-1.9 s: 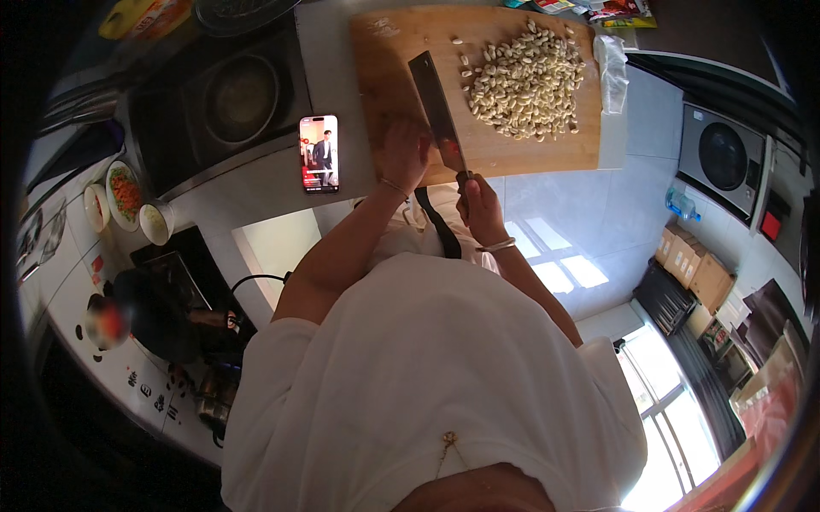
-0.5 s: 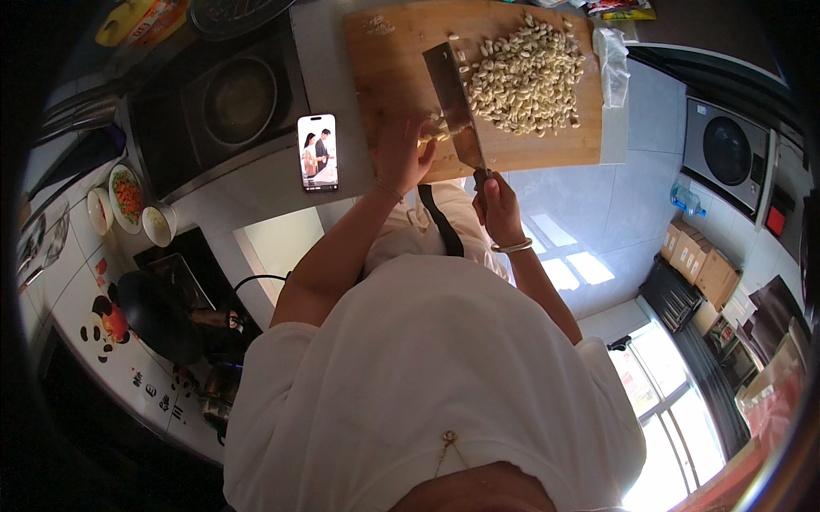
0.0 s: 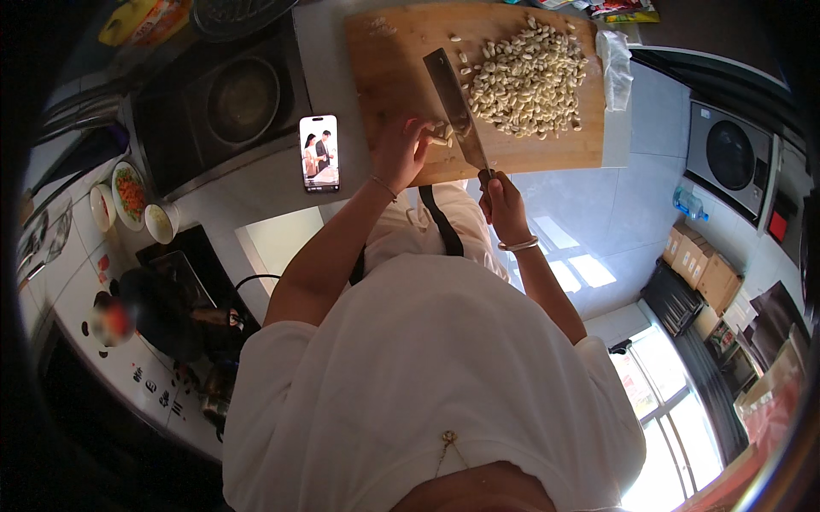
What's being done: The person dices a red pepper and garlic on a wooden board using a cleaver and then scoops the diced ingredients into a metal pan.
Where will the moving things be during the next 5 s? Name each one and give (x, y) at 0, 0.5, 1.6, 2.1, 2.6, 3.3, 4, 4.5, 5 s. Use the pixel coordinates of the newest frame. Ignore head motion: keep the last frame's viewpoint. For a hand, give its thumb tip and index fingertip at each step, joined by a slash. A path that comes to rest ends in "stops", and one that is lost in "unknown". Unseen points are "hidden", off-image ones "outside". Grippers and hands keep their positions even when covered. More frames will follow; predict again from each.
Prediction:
steel cleaver: (456, 110) (441, 112) (440, 104) (466, 107) (493, 119) (443, 116) (434, 112) (420, 110) (437, 103)
small batch of garlic cloves: (438, 132) (436, 132) (428, 136) (436, 125) (433, 131) (430, 138) (426, 141) (416, 144) (426, 139)
left hand: (429, 140)/(433, 128) (429, 145)/(428, 135) (425, 144)/(423, 139) (430, 144)/(426, 136) (453, 150)/(456, 144) (423, 134)/(423, 130) (420, 141)/(421, 135) (417, 153)/(409, 137) (423, 160)/(420, 140)
right hand: (492, 177)/(483, 190) (481, 178)/(480, 192) (476, 171)/(464, 186) (501, 179)/(483, 193) (523, 193)/(503, 205) (484, 178)/(477, 196) (471, 175)/(465, 190) (458, 176)/(454, 189) (472, 168)/(463, 184)

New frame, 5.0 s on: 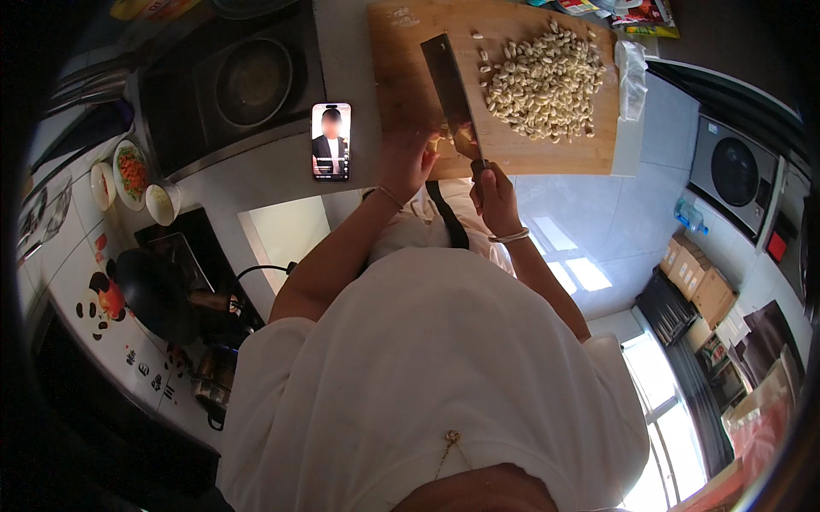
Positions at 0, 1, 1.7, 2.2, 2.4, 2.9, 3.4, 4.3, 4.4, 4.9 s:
steel cleaver: (454, 99) (450, 103) (443, 97) (440, 99) (442, 101) (433, 102) (457, 98) (464, 99) (468, 100) (456, 101)
left hand: (435, 155)/(433, 134) (422, 129)/(424, 125) (429, 129)/(423, 129) (431, 131)/(424, 127) (430, 129)/(424, 126) (426, 131)/(425, 129) (435, 129)/(432, 117) (440, 132)/(441, 120) (443, 130)/(444, 122) (425, 123)/(424, 117)
right hand: (484, 166)/(474, 181) (484, 173)/(478, 189) (474, 165)/(469, 179) (473, 167)/(466, 181) (473, 167)/(466, 182) (467, 168)/(463, 184) (489, 170)/(478, 184) (495, 168)/(483, 187) (499, 169)/(486, 187) (491, 170)/(478, 188)

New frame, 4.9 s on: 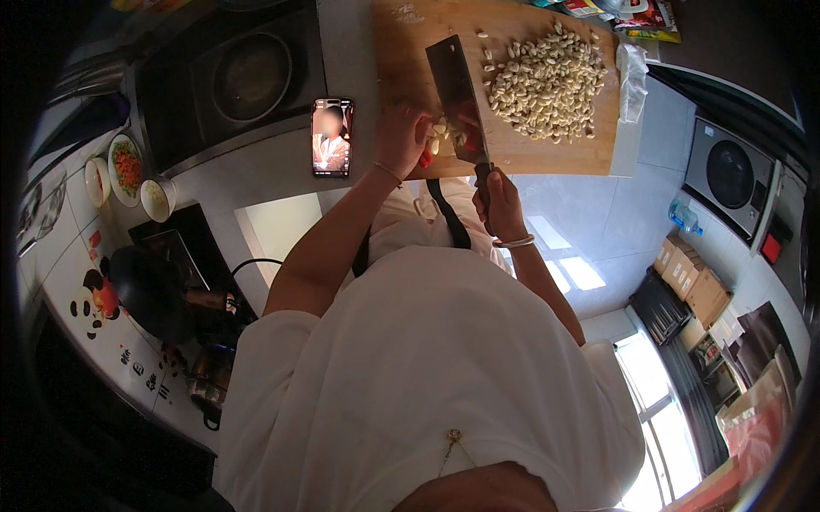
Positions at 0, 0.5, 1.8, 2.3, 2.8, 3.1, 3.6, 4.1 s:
steel cleaver: (459, 100) (444, 92) (444, 96) (441, 106) (441, 98) (456, 109) (471, 110) (455, 113)
left hand: (426, 121)/(426, 115) (431, 125)/(428, 122) (431, 139)/(429, 131) (431, 141)/(427, 136) (430, 140)/(427, 135) (431, 140)/(429, 130) (441, 141)/(445, 133) (436, 139)/(429, 128)
right hand: (493, 169)/(480, 187) (474, 160)/(469, 178) (478, 167)/(473, 182) (474, 175)/(466, 187) (474, 168)/(461, 181) (487, 181)/(471, 191) (499, 183)/(484, 196) (487, 183)/(475, 199)

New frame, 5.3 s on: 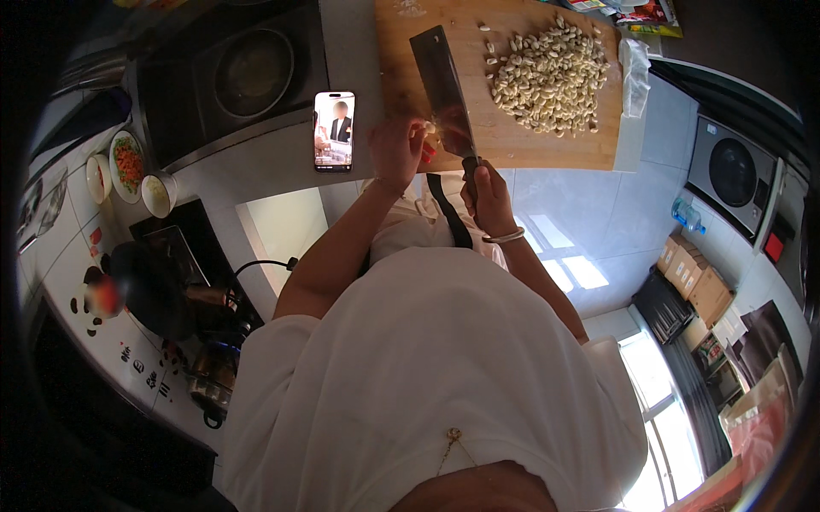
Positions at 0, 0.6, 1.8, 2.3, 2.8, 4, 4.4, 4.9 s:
steel cleaver: (445, 92) (427, 91) (462, 97) (449, 93) (437, 93) (442, 96) (461, 90) (434, 100)
small batch of garlic cloves: (429, 128) (455, 121) (444, 124) (439, 129) (434, 128) (435, 130) (446, 128) (447, 125)
left hand: (425, 131)/(421, 125) (424, 129)/(419, 127) (427, 129)/(430, 116) (427, 129)/(429, 126) (426, 128)/(427, 126) (413, 125)/(413, 119) (441, 133)/(438, 121) (425, 135)/(425, 126)
right hand: (483, 165)/(468, 179) (459, 159)/(455, 173) (494, 172)/(484, 185) (481, 164)/(475, 181) (477, 162)/(466, 179) (481, 165)/(477, 180) (496, 160)/(486, 177) (476, 163)/(476, 178)

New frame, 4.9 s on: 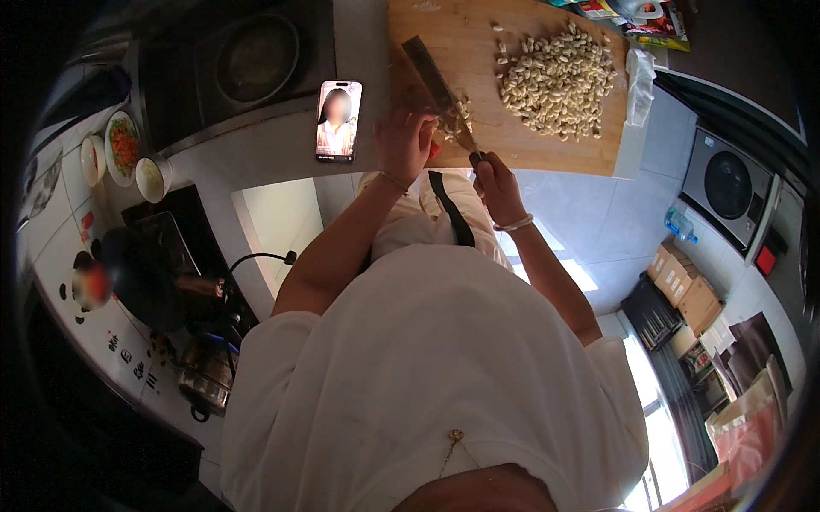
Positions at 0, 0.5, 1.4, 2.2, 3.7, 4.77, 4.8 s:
steel cleaver: (441, 95) (439, 95) (470, 94) (449, 88) (495, 93) (468, 82) (469, 84)
left hand: (429, 129)/(429, 121) (430, 130)/(424, 125) (422, 128)/(419, 112) (426, 127)/(427, 121) (453, 146)/(444, 120) (434, 134)/(431, 130) (434, 134)/(431, 129)
right hand: (481, 160)/(479, 176) (478, 159)/(474, 174) (502, 166)/(488, 176) (484, 158)/(481, 175) (524, 169)/(502, 178) (502, 155)/(490, 173) (502, 155)/(490, 173)

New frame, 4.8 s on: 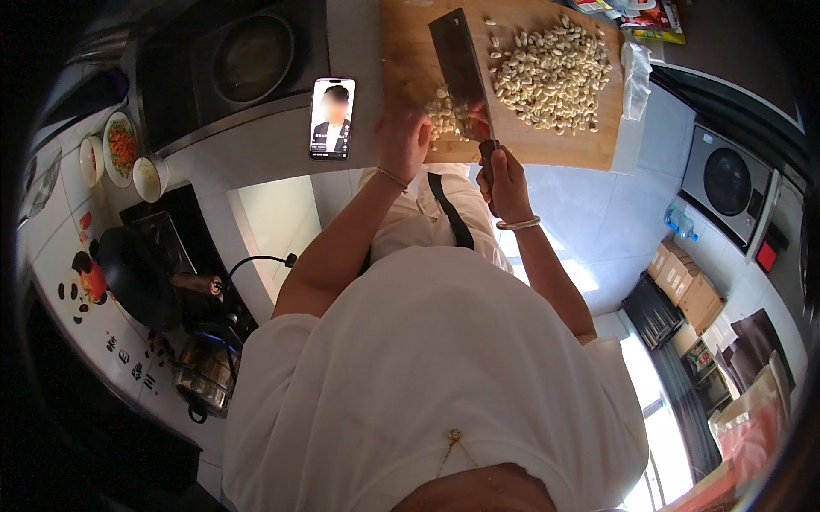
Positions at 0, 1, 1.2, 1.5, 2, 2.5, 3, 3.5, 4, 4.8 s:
steel cleaver: (463, 77) (478, 84) (479, 83) (476, 79) (464, 80) (441, 65) (409, 51) (416, 91) (453, 143) (463, 83)
red pepper: (410, 148) (410, 148) (410, 148) (410, 148) (410, 148) (410, 148) (410, 148) (410, 148) (410, 148) (421, 135)
left hand: (429, 129)/(426, 124) (441, 122)/(439, 118) (442, 122)/(441, 116) (414, 113)/(413, 109) (409, 117)/(405, 109) (377, 138)/(372, 138) (411, 315)/(409, 313) (403, 345)/(403, 347) (368, 294)/(365, 288) (417, 138)/(413, 124)
right hand: (498, 148)/(485, 167) (515, 156)/(488, 172) (515, 154)/(489, 171) (512, 150)/(487, 166) (502, 149)/(481, 167) (500, 124)/(490, 143) (488, 77)/(482, 61) (489, 118)/(478, 104) (515, 179)/(514, 188) (504, 146)/(493, 162)

